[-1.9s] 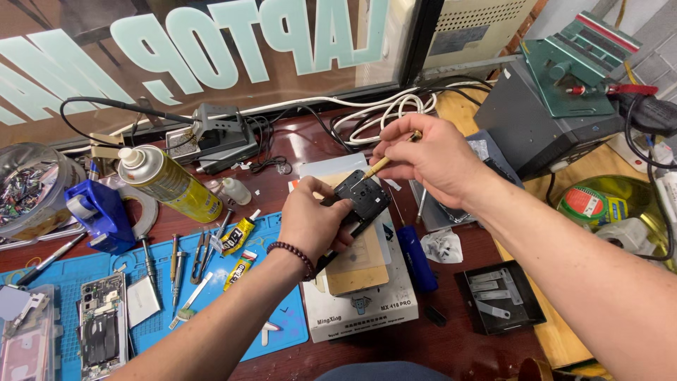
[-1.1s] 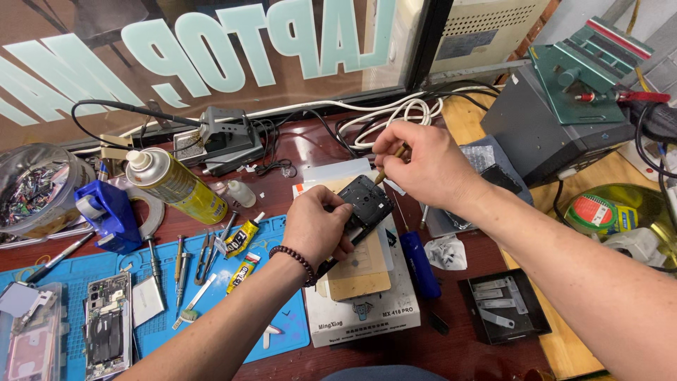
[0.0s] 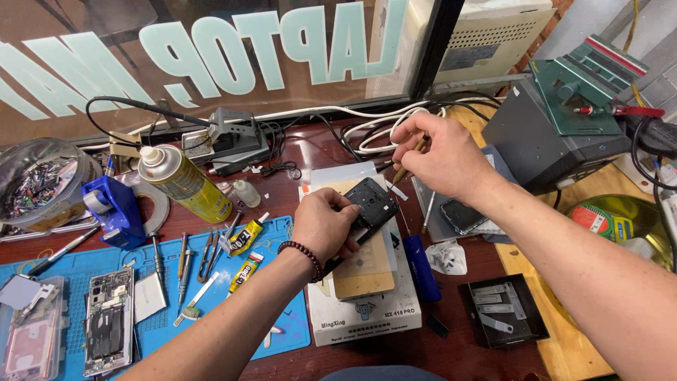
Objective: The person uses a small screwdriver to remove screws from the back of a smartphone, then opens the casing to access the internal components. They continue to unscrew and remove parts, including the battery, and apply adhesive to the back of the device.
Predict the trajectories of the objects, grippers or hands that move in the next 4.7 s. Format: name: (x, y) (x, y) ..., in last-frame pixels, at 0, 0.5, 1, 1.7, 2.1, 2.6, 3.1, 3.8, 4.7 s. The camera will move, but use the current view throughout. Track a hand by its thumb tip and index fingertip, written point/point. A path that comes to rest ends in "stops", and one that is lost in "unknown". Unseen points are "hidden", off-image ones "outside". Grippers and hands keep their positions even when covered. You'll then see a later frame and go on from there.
black smartphone: (362, 220) (335, 103) (315, 65) (296, 28) (312, 20) (307, 8) outside outside outside
small brass screwdriver: (407, 166) (373, 54) (345, 20) outside outside hidden hidden hidden hidden
black inner phone cover plate: (371, 201) (344, 88) (322, 52) (303, 16) (318, 7) outside outside outside outside
left hand: (357, 206)/(353, 213) (331, 92)/(329, 99) (311, 55)/(310, 61) (293, 19)/(290, 25) (309, 10)/(306, 16) outside/(301, 0) outside outside outside
right hand: (406, 153)/(398, 142) (372, 46)/(366, 41) (344, 18)/(337, 15) outside outside outside outside outside outside

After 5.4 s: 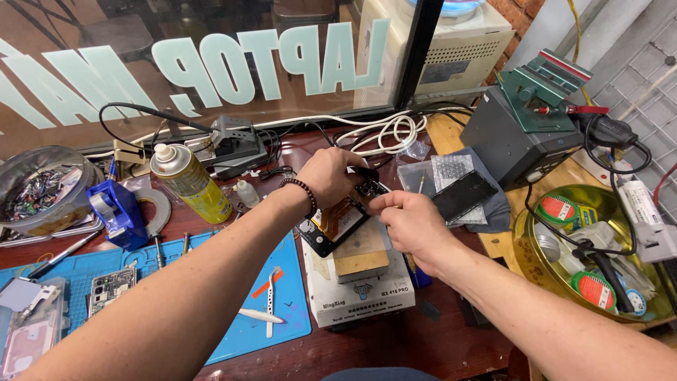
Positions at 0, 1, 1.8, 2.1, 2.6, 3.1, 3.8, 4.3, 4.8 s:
black smartphone: (340, 218) (354, 231) (378, 279) (385, 296) (379, 323) (348, 324) (310, 372) outside outside
black inner phone cover plate: (365, 174) (382, 185) (407, 225) (413, 242) (403, 265) (380, 295) (336, 335) (317, 378) (310, 378)
left hand: (360, 179)/(366, 170) (377, 189)/(386, 179) (404, 233)/(410, 220) (407, 249)/(417, 236) (395, 273)/(405, 263) (349, 296)/(370, 284) (313, 367)/(323, 346) (298, 378)/(308, 360) (288, 380)/(298, 361)
right hand: (382, 217)/(371, 209) (384, 233)/(375, 226) (428, 289)/(414, 277) (437, 304)/(421, 289) (431, 340)/(414, 320) (415, 316)/(412, 297) (345, 341)/(357, 320) (346, 341)/(358, 342) outside

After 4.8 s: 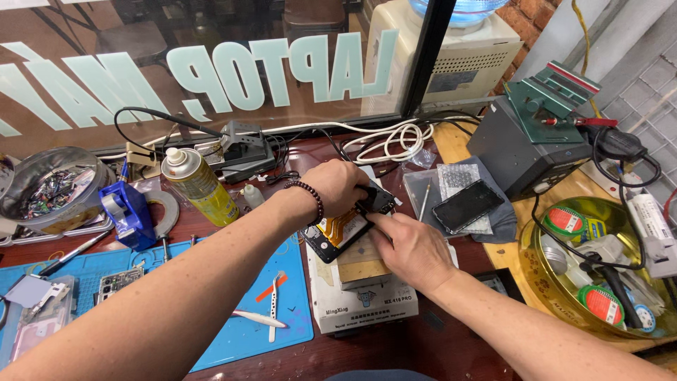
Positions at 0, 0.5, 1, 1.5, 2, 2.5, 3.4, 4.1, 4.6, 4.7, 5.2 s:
black smartphone: (344, 225) (342, 223) (345, 209) (320, 242) (288, 290) (271, 311) (282, 293) (269, 282) (272, 273) (274, 270) (283, 257)
small brass screwdriver: hidden hidden hidden hidden hidden (336, 258) (346, 255) (362, 262) (297, 261) (297, 259) (307, 245)
black inner phone cover plate: (376, 199) (366, 199) (352, 200) (322, 233) (295, 276) (280, 301) (308, 261) (281, 271) (282, 262) (283, 260) (291, 246)
left hand: (360, 197)/(365, 191) (353, 202)/(354, 197) (352, 230)/(336, 219) (317, 276)/(304, 252) (279, 342)/(275, 294) (273, 364)/(271, 311) (294, 283)/(295, 272) (282, 335)/(275, 285) (280, 318)/(280, 274) (281, 314)/(282, 270) (292, 300)/(290, 258)
right hand: (373, 233)/(369, 217) (390, 205)/(388, 198) (363, 205)/(368, 202) (319, 224)/(339, 222) (297, 276)/(315, 250) (316, 267)/(326, 262) (314, 281)/(328, 265) (348, 214)/(348, 240) (290, 250)/(300, 229) (289, 248)/(299, 231) (300, 236)/(308, 222)

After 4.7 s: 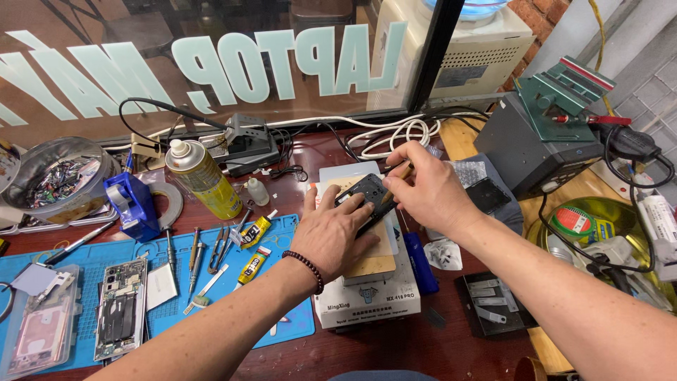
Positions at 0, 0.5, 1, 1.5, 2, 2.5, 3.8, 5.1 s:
black smartphone: (365, 204) (372, 193) (375, 184) (379, 174) (383, 166) (397, 164) (424, 165) (440, 179)
small brass screwdriver: (392, 189) (399, 179) (403, 171) (401, 155) (403, 146) (414, 143) (435, 132) (448, 141)
black inner phone cover plate: (373, 195) (379, 184) (383, 175) (380, 162) (385, 156) (397, 154) (430, 158) (448, 173)
left hand: (374, 241)/(371, 205) (381, 230)/(377, 196) (385, 220)/(380, 186) (388, 205)/(388, 173) (392, 193)/(395, 165) (401, 193)/(401, 168) (427, 195)/(426, 170) (442, 210)/(441, 184)
right hand: (387, 180)/(394, 166) (394, 171)/(399, 160) (398, 161)/(402, 151) (397, 163)/(395, 151) (399, 152)/(395, 139) (411, 151)/(412, 136) (429, 134)/(431, 123) (442, 147)/(447, 131)

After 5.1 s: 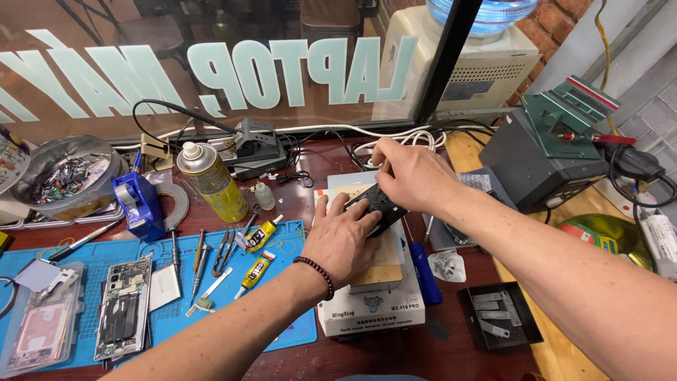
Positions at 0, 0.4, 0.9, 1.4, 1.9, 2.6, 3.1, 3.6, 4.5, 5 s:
black smartphone: (376, 210) (378, 211) (374, 212) (365, 201) (353, 182) (353, 188) (351, 194) (330, 153) (337, 155) (341, 144)
small brass screwdriver: (384, 169) (388, 170) (403, 167) hidden hidden (420, 208) (416, 202) (413, 195) (392, 152) (399, 138)
black inner phone cover plate: (384, 204) (386, 204) (383, 202) (375, 191) (367, 174) (366, 180) (365, 188) hidden hidden hidden
left hand: (375, 244)/(377, 215) (376, 243)/(379, 216) (372, 245)/(363, 216) (362, 229)/(339, 207) (352, 201)/(333, 185) (346, 214)/(333, 189) (343, 220)/(335, 188) (320, 147)/(344, 154) (331, 127)/(347, 136) (337, 114)/(353, 121)
right hand: (377, 176)/(384, 159) (380, 177)/(389, 163) (401, 163)/(399, 154) (380, 226)/(385, 227) (376, 217)/(378, 216) (385, 170)/(389, 175) (356, 149)/(367, 152) (385, 133)/(379, 150) (362, 155)/(360, 133) (366, 146)/(358, 121)

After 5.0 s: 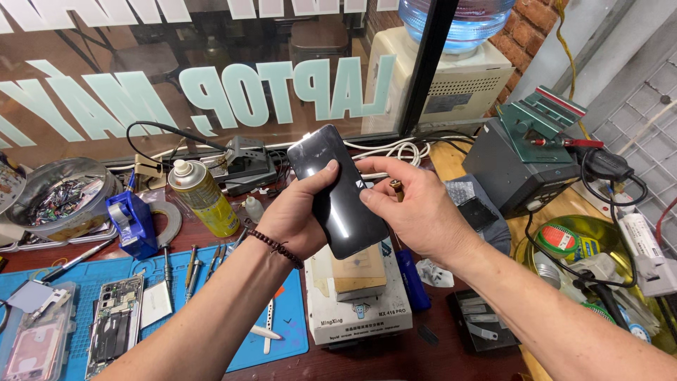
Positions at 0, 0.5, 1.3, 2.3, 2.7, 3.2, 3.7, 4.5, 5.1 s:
black smartphone: (337, 192) (338, 197) (339, 196) (341, 197) (342, 199) (343, 201) (345, 204) (347, 189) (375, 223)
small brass screwdriver: (396, 186) (394, 192) (395, 191) (398, 192) (398, 194) (400, 196) (402, 201) (407, 199) (436, 216)
left hand: (332, 161)/(348, 167) (332, 168)/(348, 171) (335, 166)/(350, 170) (338, 169)/(351, 172) (338, 170)/(353, 173) (340, 172)/(355, 175) (342, 176)/(356, 179) (314, 155)/(365, 165) (380, 247)/(366, 214)
right hand: (364, 196)/(354, 170) (362, 200)/(354, 176) (363, 199)/(355, 175) (366, 201)/(358, 177) (367, 203)/(361, 177) (369, 206)/(362, 181) (371, 210)/(364, 184) (380, 195)/(380, 200) (442, 170)/(432, 178)

